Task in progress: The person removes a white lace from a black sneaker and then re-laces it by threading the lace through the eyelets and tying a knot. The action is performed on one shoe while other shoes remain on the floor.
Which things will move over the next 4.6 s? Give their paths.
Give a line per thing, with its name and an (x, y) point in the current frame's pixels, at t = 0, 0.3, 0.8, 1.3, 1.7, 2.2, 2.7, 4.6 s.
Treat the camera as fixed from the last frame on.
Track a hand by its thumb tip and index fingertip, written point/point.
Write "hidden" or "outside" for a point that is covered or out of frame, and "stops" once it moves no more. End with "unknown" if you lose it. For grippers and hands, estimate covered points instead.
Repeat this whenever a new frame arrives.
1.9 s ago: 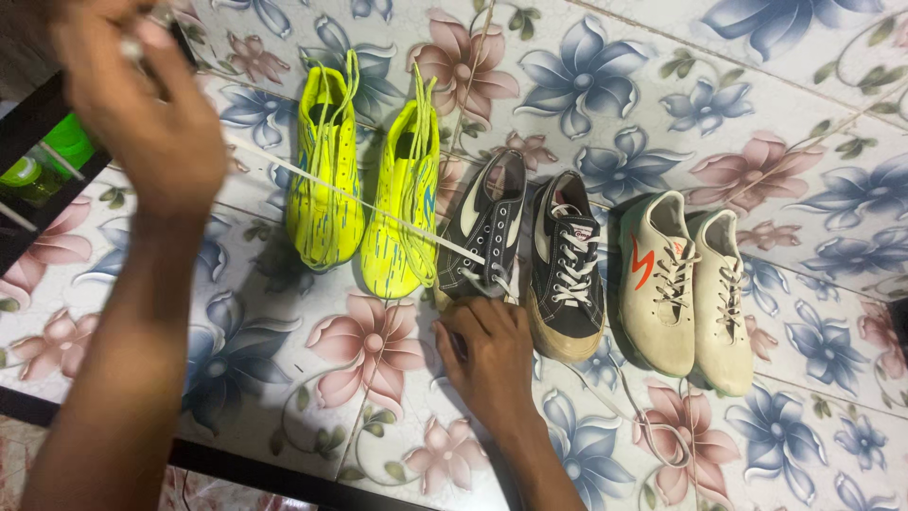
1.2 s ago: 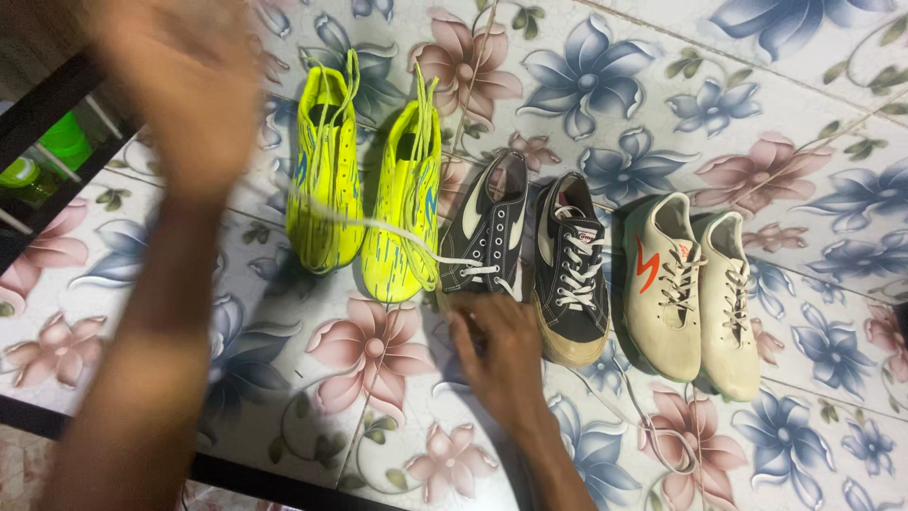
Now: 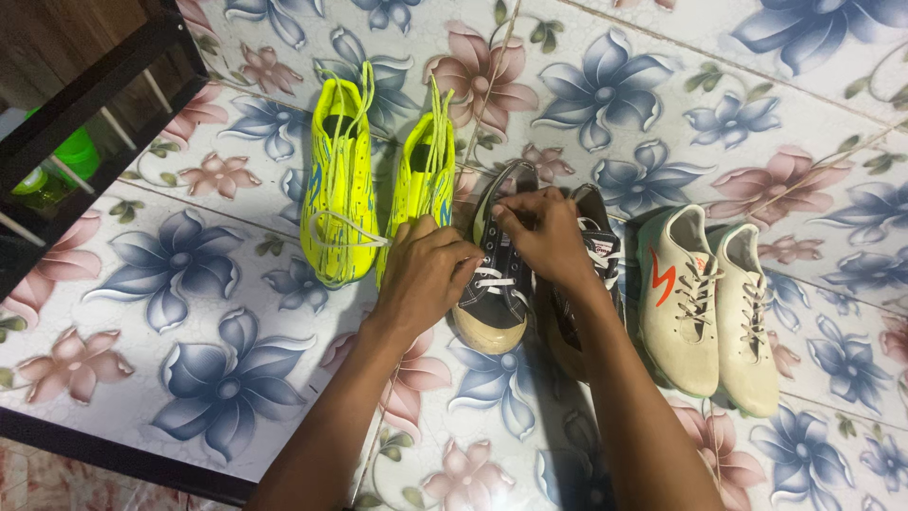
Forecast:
white shoelace: (490, 275) (491, 277) (498, 257) (563, 273) (562, 285) (528, 285) (515, 279) (557, 270)
black canvas sneaker: (495, 264) (493, 265) (498, 266) (505, 269) (505, 269) (508, 265) (506, 264) (511, 277)
left hand: (477, 262)/(478, 256) (483, 264)/(484, 252) (481, 278)/(503, 242) (485, 266)/(492, 246) (494, 265)/(493, 246) (502, 273)/(504, 250) (499, 264)/(510, 251) (551, 222)/(551, 209)
right hand: (499, 214)/(505, 208) (512, 256)/(504, 240) (531, 247)/(533, 240) outside outside (577, 271)/(576, 254) (535, 260)/(535, 242) (800, 316)/(810, 266)

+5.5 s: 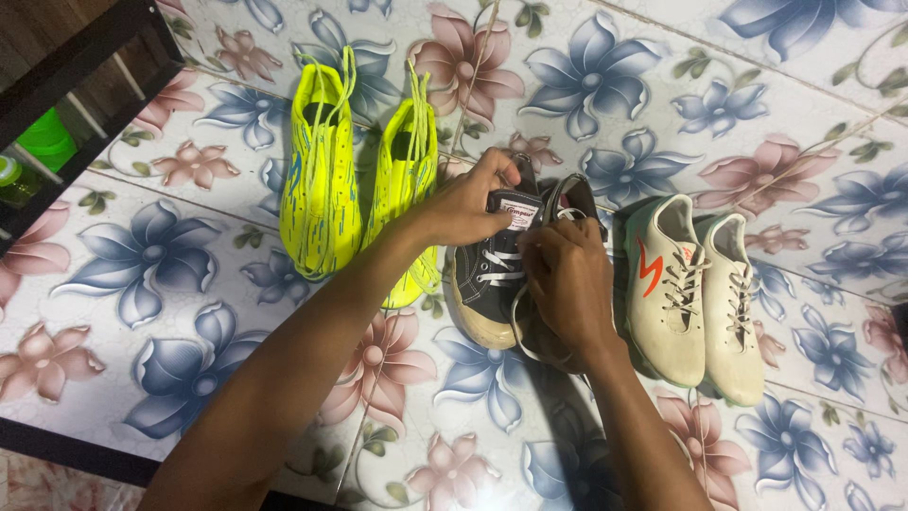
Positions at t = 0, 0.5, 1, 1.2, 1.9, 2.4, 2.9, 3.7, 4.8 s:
white shoelace: (505, 265) (500, 268) (487, 266) (481, 267) (503, 264) (470, 248) (469, 251) (482, 258) (515, 253)
left hand: (507, 218)/(511, 178) (493, 232)/(506, 207) (482, 220)/(499, 203) (468, 215)/(495, 192) (503, 228)/(507, 214) (282, 13)/(320, 1) (452, 190)/(451, 188) (480, 218)/(479, 201) (492, 211)/(505, 202)
right hand: (529, 252)/(528, 242) (517, 256)/(521, 232) (503, 254)/(504, 228) (493, 247)/(494, 238) (528, 197)/(536, 181) (521, 205)/(517, 188) (495, 209)/(509, 211) (496, 238)/(500, 219) (698, 217)/(715, 204)

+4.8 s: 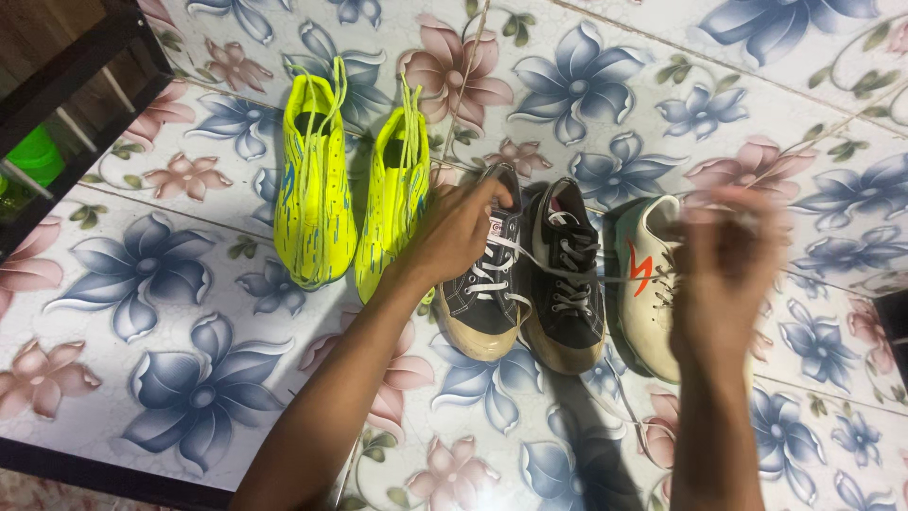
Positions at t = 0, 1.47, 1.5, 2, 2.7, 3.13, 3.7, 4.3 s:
white shoelace: (511, 255) (489, 252) (490, 254) stops
left hand: (486, 214)/(499, 204) (490, 216)/(488, 200) (489, 215)/(488, 200) (490, 218)/(488, 195) (499, 211)/(490, 203) (490, 199)/(486, 192) stops
right hand: (686, 216)/(702, 203) (651, 76)/(643, 89) (663, 65)/(655, 81) (514, 187)/(523, 198) (510, 191)/(517, 185) (515, 210)/(517, 202) (532, 219)/(519, 209) (514, 200)/(529, 185)

